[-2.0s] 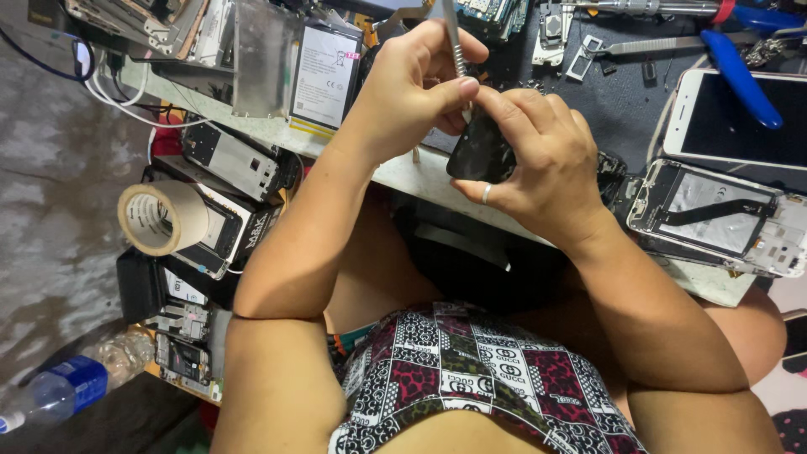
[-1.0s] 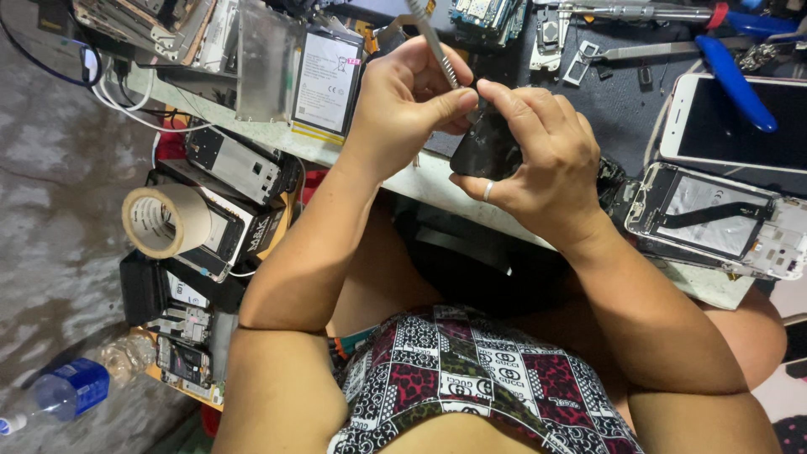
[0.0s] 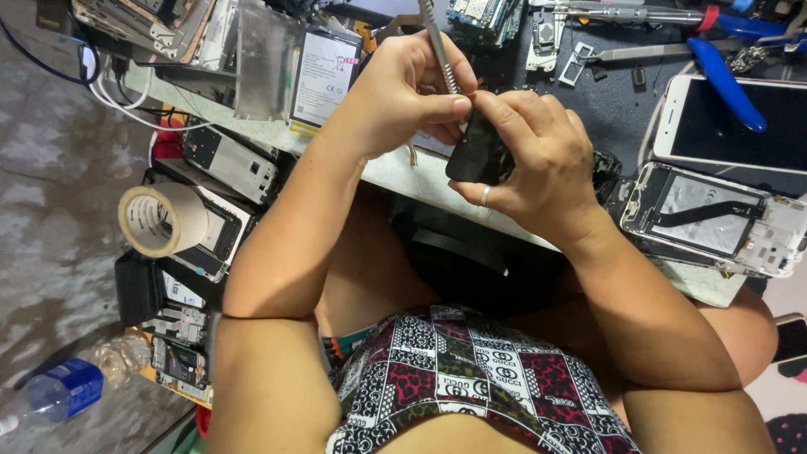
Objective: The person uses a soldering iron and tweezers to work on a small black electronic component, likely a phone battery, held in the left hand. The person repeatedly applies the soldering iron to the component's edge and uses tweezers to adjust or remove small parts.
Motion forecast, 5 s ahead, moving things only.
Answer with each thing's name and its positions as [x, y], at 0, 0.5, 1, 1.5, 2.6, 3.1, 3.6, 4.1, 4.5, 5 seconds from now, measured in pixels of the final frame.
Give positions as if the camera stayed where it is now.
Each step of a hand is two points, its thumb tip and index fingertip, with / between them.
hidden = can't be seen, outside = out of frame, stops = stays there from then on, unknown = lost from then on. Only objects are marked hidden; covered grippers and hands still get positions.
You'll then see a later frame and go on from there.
black phone screen panel: [483, 151] [499, 139] [514, 149] [558, 140] [558, 154] [552, 154] [545, 151] [517, 129] [488, 106] [482, 112]
craft knife with ribbed metal handle: [440, 50] [424, 37] [398, 74] [437, 99] [444, 130] [440, 126] [427, 119] [410, 21] [367, 50] [370, 60]
left hand: [468, 104]/[464, 81] [476, 93]/[468, 72] [492, 122]/[480, 104] [538, 105]/[528, 86] [553, 129]/[526, 111] [548, 125]/[524, 105] [547, 122]/[514, 97] [505, 80]/[468, 47] [440, 65]/[410, 42] [437, 74]/[408, 54]
right hand: [457, 180]/[476, 95] [457, 166]/[502, 76] [450, 177]/[526, 81] [479, 165]/[610, 75] [488, 167]/[601, 84] [487, 161]/[592, 83] [482, 162]/[583, 78] [466, 159]/[549, 51] [464, 153]/[519, 51] [465, 160]/[505, 69]

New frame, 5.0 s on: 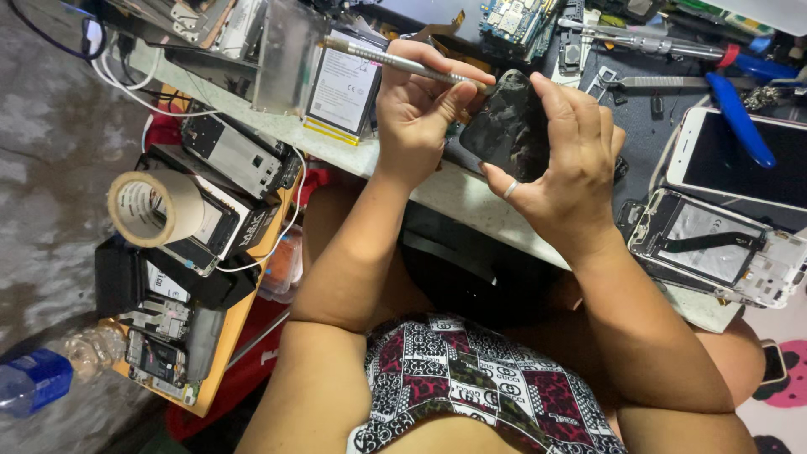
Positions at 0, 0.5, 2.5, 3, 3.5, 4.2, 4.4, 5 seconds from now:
black phone screen panel: [509, 126] [514, 134] [726, 133] [731, 138] [721, 142] [668, 138] [673, 141] [689, 152]
craft knife with ribbed metal handle: [403, 64] [406, 68] outside outside outside outside outside outside
thin flat metal pry tool: hidden hidden hidden hidden outside [532, 132] [554, 110] [577, 117]
left hand: [470, 85]/[443, 62] [470, 93]/[439, 68] [644, 2]/outside [650, 12]/[629, 15] outside [621, 125]/[628, 102] [649, 121]/[637, 98] [678, 123]/[668, 91]
right hand: [486, 171]/[540, 87] [489, 180]/[538, 94] outside outside outside [770, 119]/[805, 105] [771, 108]/outside [804, 120]/[776, 111]

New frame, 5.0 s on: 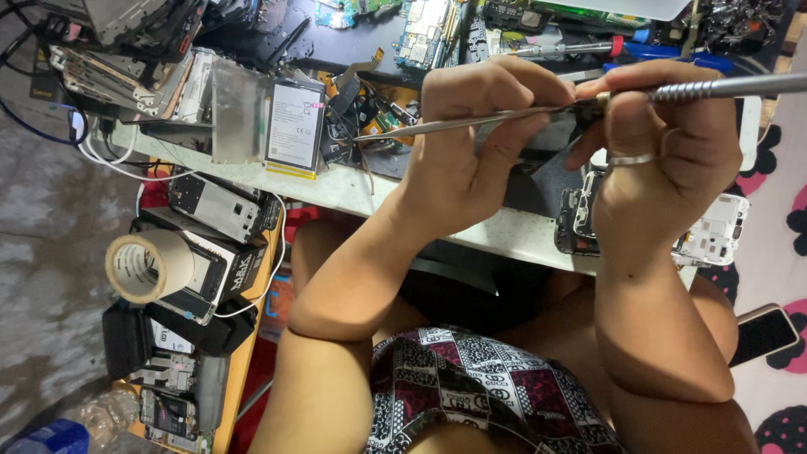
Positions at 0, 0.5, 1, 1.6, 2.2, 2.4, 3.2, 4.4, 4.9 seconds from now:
black phone screen panel: [555, 136] [550, 137] [554, 139] [548, 143] [540, 151] [541, 154] [556, 152] hidden [538, 133]
craft knife with ribbed metal handle: [719, 88] [722, 91] [709, 83] [705, 78] [704, 81] [704, 82] [701, 77] [709, 80] [705, 104]
thin flat metal pry tool: [454, 124] [458, 130] [454, 153] [444, 161] [441, 201] [452, 207] [493, 114] [529, 129] [443, 165]
left hand: [538, 115]/[511, 91] [534, 117]/[521, 102] [529, 139]/[512, 125] [525, 145]/[498, 136] [529, 159]/[500, 183] [524, 161]/[508, 183] [537, 133]/[533, 116] [553, 143]/[562, 124] [517, 142]/[486, 137]
right hand: [631, 95]/[620, 91] [647, 103]/[623, 100] [635, 101]/[615, 110] [622, 97]/[607, 113] [614, 104]/[604, 117] [616, 105]/[605, 118] [614, 100]/[603, 116] [610, 99]/[598, 110] [605, 111]/[590, 120]

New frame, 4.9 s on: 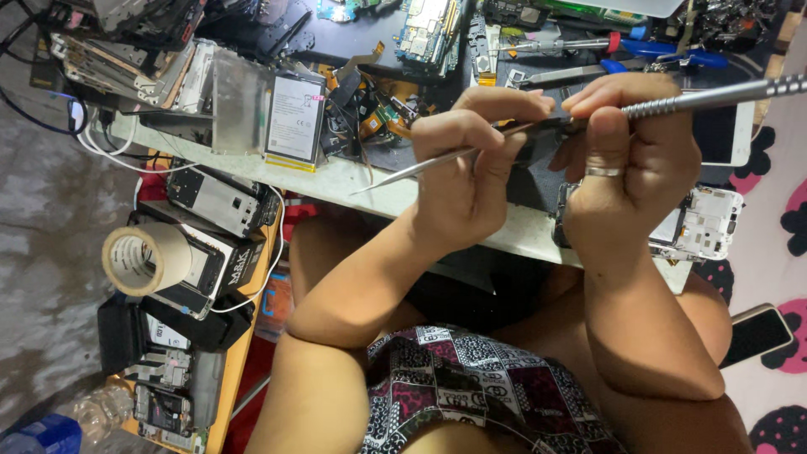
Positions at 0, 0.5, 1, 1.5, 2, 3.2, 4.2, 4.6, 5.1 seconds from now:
black phone screen panel: [540, 127] [537, 131] [555, 136] [559, 129] [552, 125] [516, 133] [599, 110] [598, 117] [602, 121]
craft knife with ribbed metal handle: [706, 98] [714, 104] [714, 99] [709, 94] [703, 96] [765, 124] [777, 104] [758, 127] [753, 177]
thin flat metal pry tool: [444, 159] [436, 154] [504, 126] [539, 50] [530, 48] [506, 95] [536, 56] [536, 66] [535, 79]
left hand: [518, 136]/[487, 131] [519, 138]/[481, 136] [544, 120]/[542, 107] [561, 93]/[548, 63] [553, 90]/[537, 55] [549, 121]/[535, 101] [582, 96]/[568, 77] [581, 103]/[568, 91] [580, 111]/[570, 100]
right hand: [607, 106]/[591, 116] [618, 111]/[600, 115] [618, 107]/[600, 109] [613, 106]/[593, 106] [612, 109]/[592, 106] [680, 111]/[653, 105] [709, 106]/[729, 109] [704, 119]/[729, 120] [687, 161]/[726, 151]

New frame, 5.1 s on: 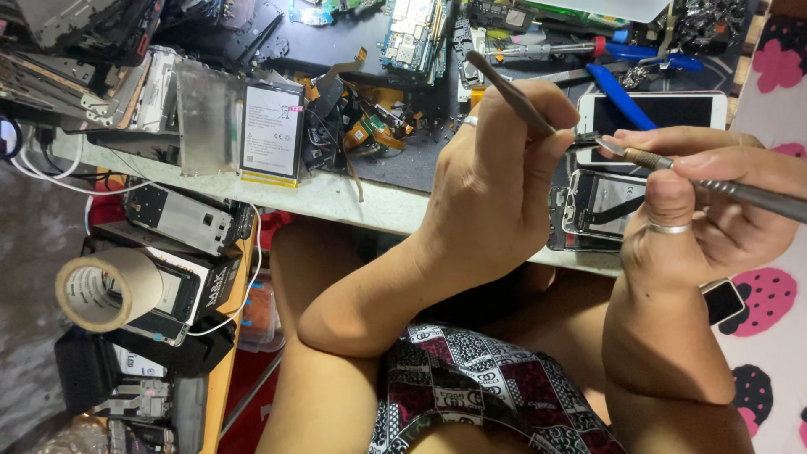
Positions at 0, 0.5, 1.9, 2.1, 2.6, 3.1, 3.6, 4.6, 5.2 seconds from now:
black phone screen panel: [583, 140] [583, 143] [563, 151] [564, 147] [560, 151] [569, 142] [567, 141] [538, 132] [535, 129]
craft knife with ribbed metal handle: [725, 188] [723, 196] [718, 123] [713, 127] [712, 148] [717, 147] [716, 155] [707, 144] [703, 145]
thin flat metal pry tool: [513, 97] [514, 103] [469, 190] [457, 186] [443, 175] [469, 198] [526, 114] [455, 104] [454, 107]
left hand: [560, 129]/[550, 119] [559, 134]/[550, 126] [541, 164]/[529, 162] [541, 164]/[527, 157] [531, 159]/[522, 156] [545, 161]/[538, 155] [546, 136]/[545, 126] [521, 116]/[510, 100] [511, 124]/[509, 109]
right hand: [662, 173]/[698, 161] [650, 171]/[685, 166] [621, 129]/[627, 132] [615, 131]/[622, 134] [604, 142]/[610, 143] [597, 135]/[605, 136] [585, 135]/[596, 141] [580, 127]/[595, 117] [582, 126]/[595, 117]

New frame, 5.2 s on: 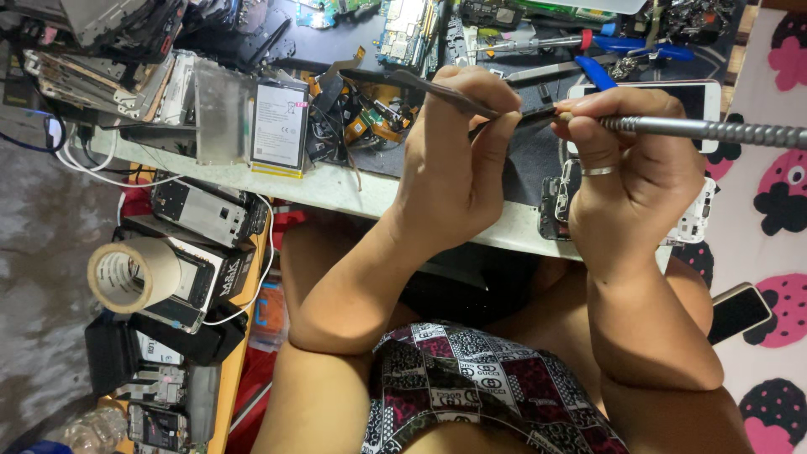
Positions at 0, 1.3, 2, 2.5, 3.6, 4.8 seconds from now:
black phone screen panel: [530, 116] [446, 146] [443, 141] [408, 157] [407, 161] [414, 152]
craft knife with ribbed metal handle: [694, 129] [632, 150] [565, 172] [494, 191] [485, 197] [496, 174]
thin flat metal pry tool: [450, 96] [310, 149] [318, 154] [315, 168] [352, 176] [368, 153]
left hand: [506, 112]/[503, 96] [406, 146]/[381, 141] [376, 151]/[356, 143] [367, 163]/[350, 158] [394, 164]/[383, 162] [394, 150]/[390, 147]
right hand: [576, 113]/[588, 105] [510, 142]/[517, 136] [470, 148]/[476, 141] [428, 168]/[433, 162] [421, 175]/[424, 168] [425, 163]/[433, 157]

